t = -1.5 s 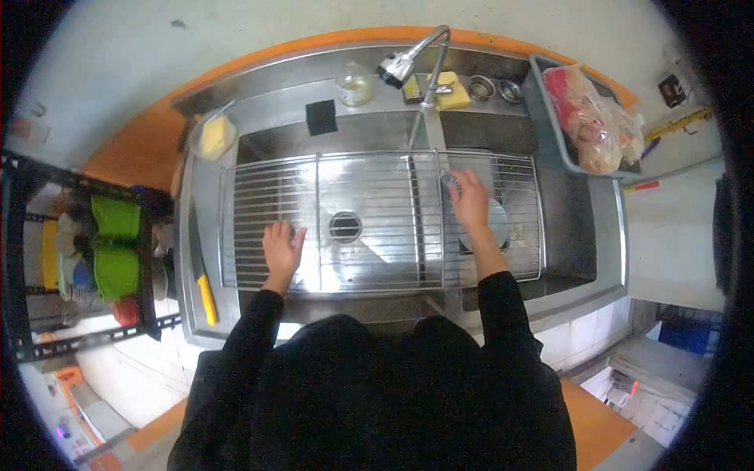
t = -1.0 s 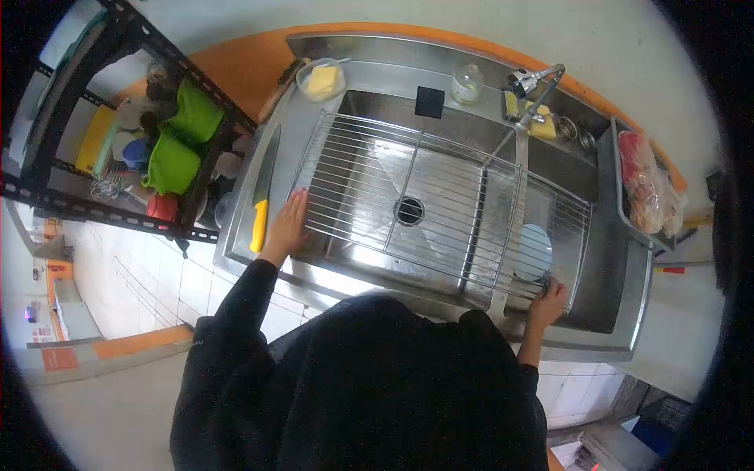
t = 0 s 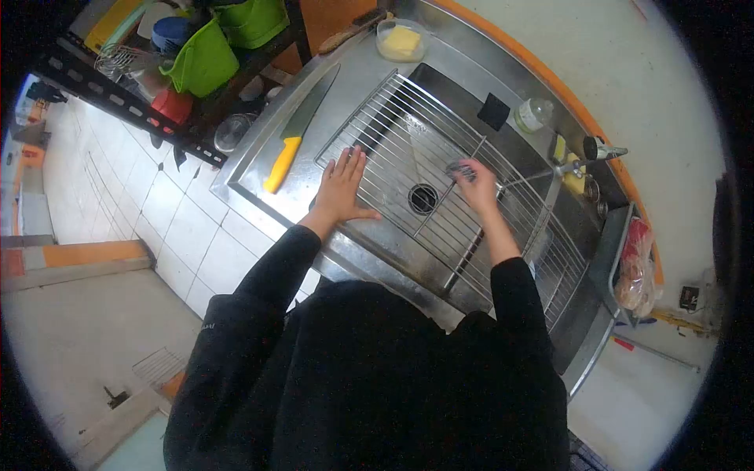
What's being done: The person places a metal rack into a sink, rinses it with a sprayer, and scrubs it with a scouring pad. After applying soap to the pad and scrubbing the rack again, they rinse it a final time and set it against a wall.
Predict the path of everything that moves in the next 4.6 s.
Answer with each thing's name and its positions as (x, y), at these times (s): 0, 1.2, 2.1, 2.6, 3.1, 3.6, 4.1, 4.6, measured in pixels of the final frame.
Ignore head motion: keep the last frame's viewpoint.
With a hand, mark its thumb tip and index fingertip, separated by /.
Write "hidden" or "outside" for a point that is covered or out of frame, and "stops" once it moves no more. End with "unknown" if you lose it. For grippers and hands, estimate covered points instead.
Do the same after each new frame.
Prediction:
metal wire rack: (457, 203) (504, 240) (473, 184) (468, 176) (449, 159) (447, 153) (452, 155) (455, 167)
steel wool scouring pad: (461, 171) (566, 293) (519, 163) (363, 89) (369, 109) (405, 122) (430, 144) (404, 178)
left hand: (377, 213)/(361, 153) (341, 132)/(351, 124) (365, 160)/(340, 112) (356, 168)/(333, 114) (356, 169)/(334, 113) (355, 166)/(333, 113) (355, 167)/(334, 107) (339, 179)/(338, 114)
right hand: (454, 181)/(453, 168) (561, 305)/(567, 279) (519, 175)/(520, 158) (372, 102)/(371, 94) (377, 117)/(377, 115) (405, 126)/(404, 117) (421, 144)/(420, 141) (394, 184)/(394, 177)

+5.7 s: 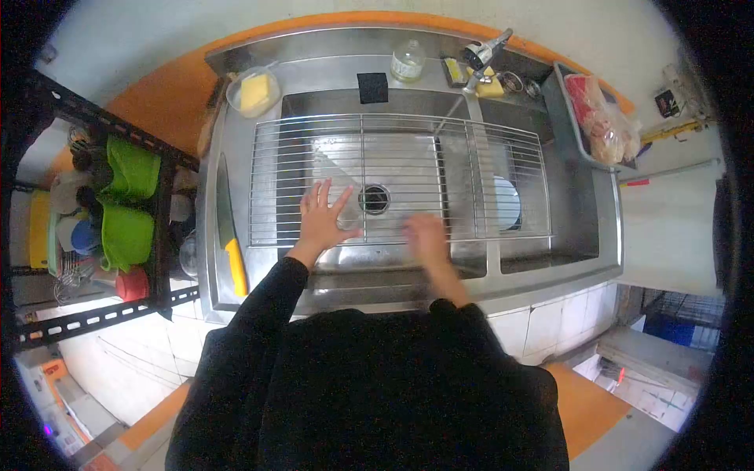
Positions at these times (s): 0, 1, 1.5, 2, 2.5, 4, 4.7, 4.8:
metal wire rack: (403, 179) (407, 176) (412, 179) (418, 180) (445, 175) (437, 176) stops
steel wool scouring pad: (410, 224) (470, 164) (444, 159) (412, 153) (467, 149) (484, 188) (548, 194) (553, 189)
left hand: (361, 231)/(350, 186) (314, 203)/(318, 181) (296, 209)/(293, 186) (289, 210)/(292, 185) (426, 210)/(429, 175) (395, 197)/(396, 193) stops
right hand: (409, 229)/(411, 222) (468, 164)/(469, 160) (431, 150)/(433, 149) (422, 151)/(422, 145) (482, 152)/(487, 146) (494, 191)/(495, 186) (551, 193)/(552, 191) (557, 187)/(558, 184)

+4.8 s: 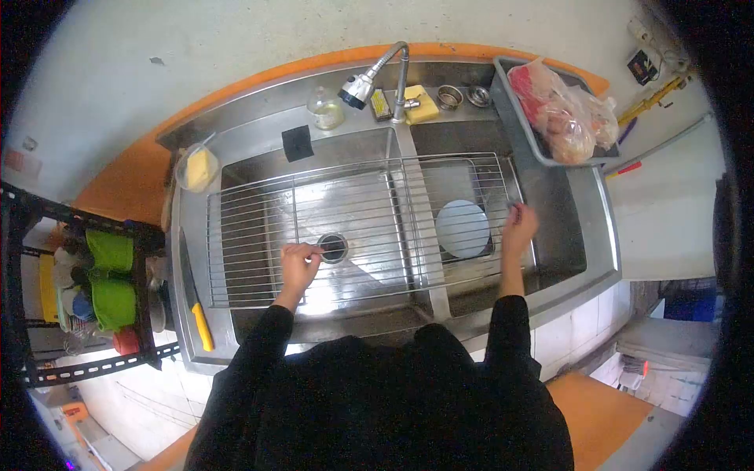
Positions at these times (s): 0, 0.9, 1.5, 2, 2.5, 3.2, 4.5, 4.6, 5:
metal wire rack: (364, 230) (359, 229) (313, 240) (284, 229) (291, 226) (323, 223) (313, 231) stops
steel wool scouring pad: (512, 210) (483, 236) (461, 255) (194, 170) stops
left hand: (317, 253)/(320, 254) (318, 251)/(319, 251) (222, 273)/(211, 257) (274, 249)/(275, 241) (273, 246)/(276, 242) (274, 243)/(278, 238) (282, 233)/(262, 207) (282, 243)/(269, 211) (277, 228)/(270, 210)
right hand: (513, 208)/(514, 205) (415, 226)/(416, 218) (453, 258)/(450, 252) (185, 183)/(183, 172) (198, 181)/(195, 168) (409, 121)/(420, 108) (332, 65)/(352, 63) (343, 77)/(364, 73) (325, 54)/(348, 59)

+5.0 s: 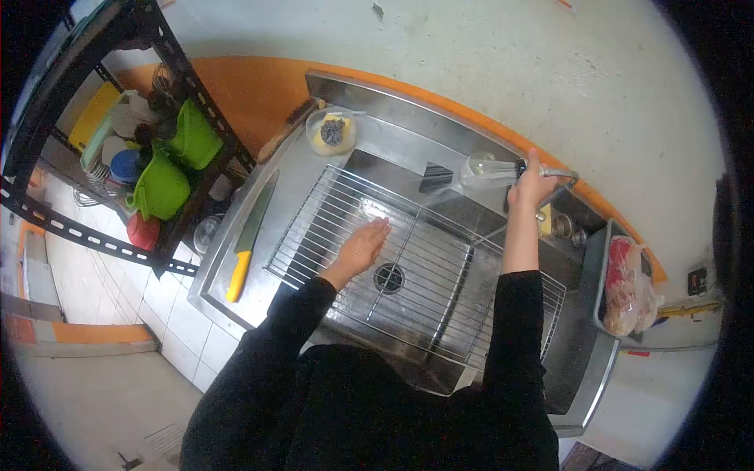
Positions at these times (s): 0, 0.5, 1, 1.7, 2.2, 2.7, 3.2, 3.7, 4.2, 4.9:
chrome faucet sprayer: (528, 173) (573, 238) (566, 238) (585, 240) (545, 198) (533, 192) (540, 203) (554, 226) (564, 235) (539, 190)
left hand: (380, 242)/(385, 223) (367, 224)/(370, 221) (365, 220)/(366, 217) (366, 220)/(369, 218) (365, 219)/(369, 218) (354, 212)/(341, 188) (328, 227)/(315, 199) (338, 258)/(354, 239) (329, 247)/(327, 220) (307, 255)/(313, 252)
right hand: (534, 146)/(541, 161) (561, 245)/(575, 228) (547, 272)/(539, 272) (577, 241)/(591, 231) (531, 185)/(549, 197) (529, 174)/(540, 180) (535, 181)/(538, 191) (537, 224)/(558, 215) (527, 272)/(519, 271) (537, 172)/(535, 183)

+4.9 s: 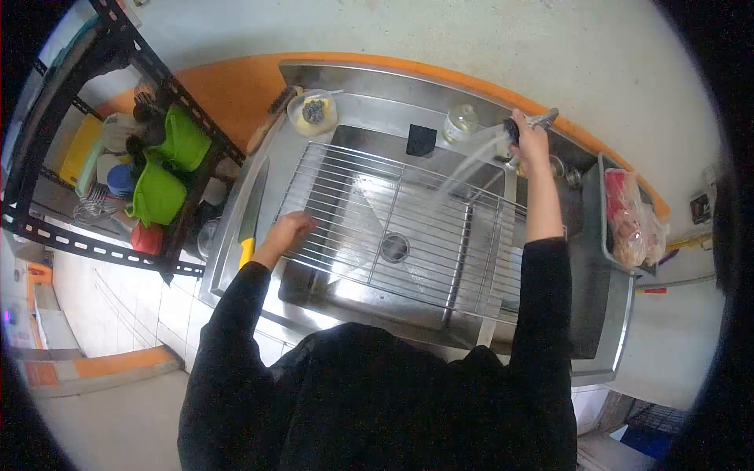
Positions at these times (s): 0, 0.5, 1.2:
left hand: (308, 230)/(313, 226) (312, 227)/(310, 225) (385, 191)/(380, 186)
right hand: (514, 110)/(515, 122) (510, 133)/(525, 142) (458, 131)/(453, 137)

